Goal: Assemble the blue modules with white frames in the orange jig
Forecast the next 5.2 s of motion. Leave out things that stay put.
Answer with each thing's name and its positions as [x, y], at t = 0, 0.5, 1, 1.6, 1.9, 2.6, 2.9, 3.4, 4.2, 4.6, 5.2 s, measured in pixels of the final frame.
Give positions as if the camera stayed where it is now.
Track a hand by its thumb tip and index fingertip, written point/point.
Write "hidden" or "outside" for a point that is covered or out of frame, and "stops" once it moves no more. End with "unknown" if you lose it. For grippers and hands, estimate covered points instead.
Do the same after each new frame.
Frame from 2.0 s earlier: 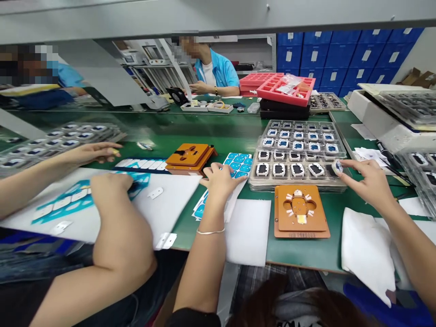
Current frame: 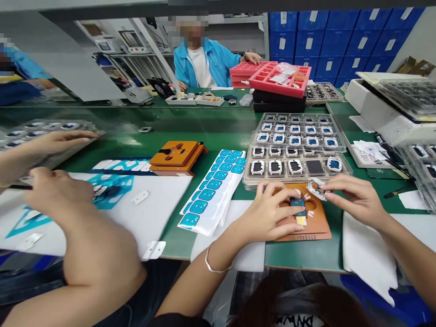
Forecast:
white plastic frame: [316, 189] [309, 198] [309, 201] [298, 204] [298, 205] [321, 163] [314, 165] stops
white plastic frame: [294, 166] [294, 166] [294, 166] [294, 166] [294, 166] [294, 166] [294, 166] [294, 166] [295, 167] [306, 180] [309, 195]
blue adhesive module: [297, 205] [300, 208] [298, 208] [298, 206] [298, 206] [321, 163] [314, 165] stops
blue adhesive module: hidden hidden hidden hidden hidden hidden hidden hidden [229, 168] [295, 197] [292, 184]
left hand: [303, 228]/[305, 212] [302, 226]/[300, 214] [301, 219]/[298, 205] [301, 218]/[296, 194] [301, 219]/[298, 198] [233, 164]/[226, 158] [240, 169]/[232, 166] [240, 169]/[234, 165] [238, 163]/[237, 158] [292, 214]/[299, 213] [295, 209]/[299, 197]
right hand: [327, 195]/[320, 193] [319, 206]/[315, 208] [317, 209]/[311, 200] [305, 214]/[301, 204] [304, 216]/[303, 208] [322, 169]/[322, 158] [326, 170]/[320, 169] [323, 175]/[317, 175] [296, 174]/[298, 172] [313, 184]/[308, 180] [321, 205]/[314, 204]

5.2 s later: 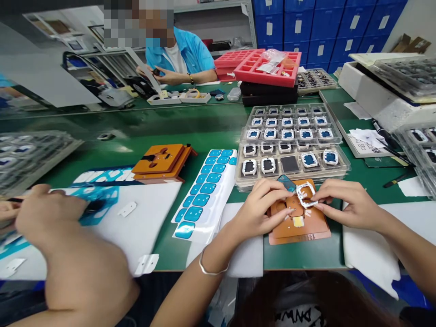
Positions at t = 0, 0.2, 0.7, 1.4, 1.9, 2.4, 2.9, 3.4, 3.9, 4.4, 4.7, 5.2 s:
white plastic frame: [305, 194] [307, 192] [309, 193] [302, 201] [294, 205] [296, 211] [292, 161] stops
blue adhesive module: [286, 183] [294, 199] [296, 205] [294, 206] [294, 206] [296, 211] [292, 161] stops
left hand: [291, 211]/[294, 197] [296, 226]/[297, 206] [296, 228]/[298, 218] [295, 216]/[290, 205] [298, 219]/[292, 194] [304, 229]/[303, 205] [235, 165]/[227, 158] [222, 182]/[208, 182] [218, 188]/[205, 185] [223, 188]/[204, 187] [217, 186]/[200, 185] [207, 175]/[202, 169]
right hand: [318, 204]/[311, 203] [317, 201]/[314, 200] [316, 203]/[312, 194] [310, 211]/[304, 201] [303, 215]/[297, 204] [303, 215]/[298, 204] [296, 164]/[295, 166] [276, 170]/[275, 169] [273, 173]/[267, 174] [272, 174]/[268, 170] [271, 175]/[266, 171] [269, 173]/[266, 170]

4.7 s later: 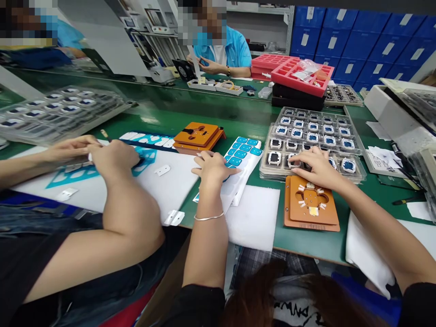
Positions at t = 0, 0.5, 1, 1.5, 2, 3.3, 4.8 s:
white plastic frame: [294, 161] [296, 158] [322, 183] [322, 193] [320, 194] [325, 196] [338, 184]
blue adhesive module: hidden hidden hidden [230, 162] [313, 202] [311, 200] [337, 183]
left hand: [239, 169]/[225, 165] [237, 157]/[234, 150] [239, 169]/[226, 166] [233, 167]/[230, 162] [305, 202]/[314, 208] [307, 210]/[310, 204] [313, 215]/[320, 192]
right hand: [293, 168]/[288, 164] [293, 165]/[289, 163] [328, 193]/[325, 188] [332, 199]/[327, 197] [327, 199]/[331, 203] [332, 205]/[329, 196] [347, 193]/[339, 177]

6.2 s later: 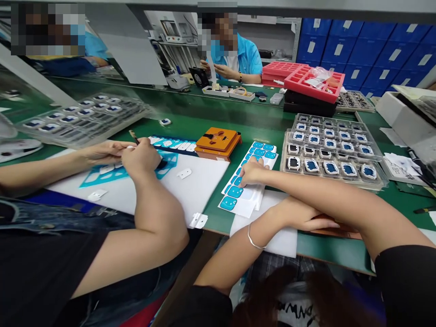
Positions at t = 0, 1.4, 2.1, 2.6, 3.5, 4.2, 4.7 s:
white plastic frame: [293, 163] [293, 163] [293, 163] [290, 166] [347, 200] [340, 201] [336, 201]
blue adhesive module: [238, 181] [343, 205] [339, 207] [337, 207] [338, 204] stops
left hand: [335, 228]/[341, 216] [335, 216]/[333, 208] [337, 222]/[337, 210] [336, 230]/[337, 211] [337, 237]/[336, 209] [336, 219]/[334, 209] [330, 205]/[327, 198]
right hand: [237, 191]/[243, 181] [346, 203]/[338, 211] [325, 164]/[318, 170] [291, 174]/[288, 170] [356, 210]/[347, 207] [349, 211]/[347, 205] [341, 213]/[341, 203]

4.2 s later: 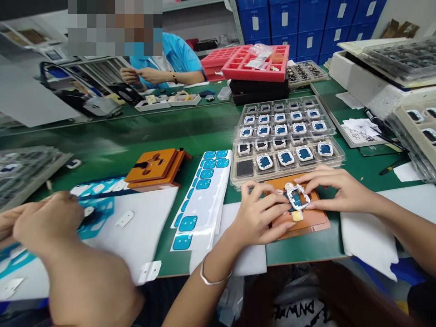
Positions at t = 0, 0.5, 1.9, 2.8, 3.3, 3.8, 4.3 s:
white plastic frame: [297, 196] [293, 198] [298, 200] [272, 179] [243, 166] stops
blue adhesive module: [294, 202] [293, 199] [297, 199] [269, 179] [243, 166] stops
clear plastic tray of modules: [281, 119] [281, 119] [281, 119] [281, 119] [281, 119] [278, 119] [243, 148]
left hand: [294, 221]/[292, 209] [286, 205]/[282, 199] [302, 230]/[299, 185] [299, 230]/[300, 205] [301, 239]/[305, 208] stops
right hand: [307, 206]/[306, 198] [300, 211]/[299, 198] [299, 213]/[297, 188] [273, 192]/[270, 170] [249, 162]/[249, 155] [282, 138]/[283, 138] [247, 176]/[249, 171]

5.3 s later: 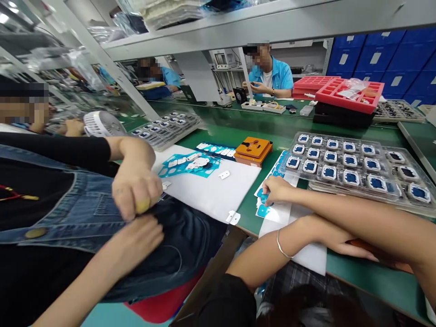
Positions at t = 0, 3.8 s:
blue adhesive module: [266, 199] [370, 219]
left hand: [372, 264]/[386, 263] [372, 239]/[374, 228]

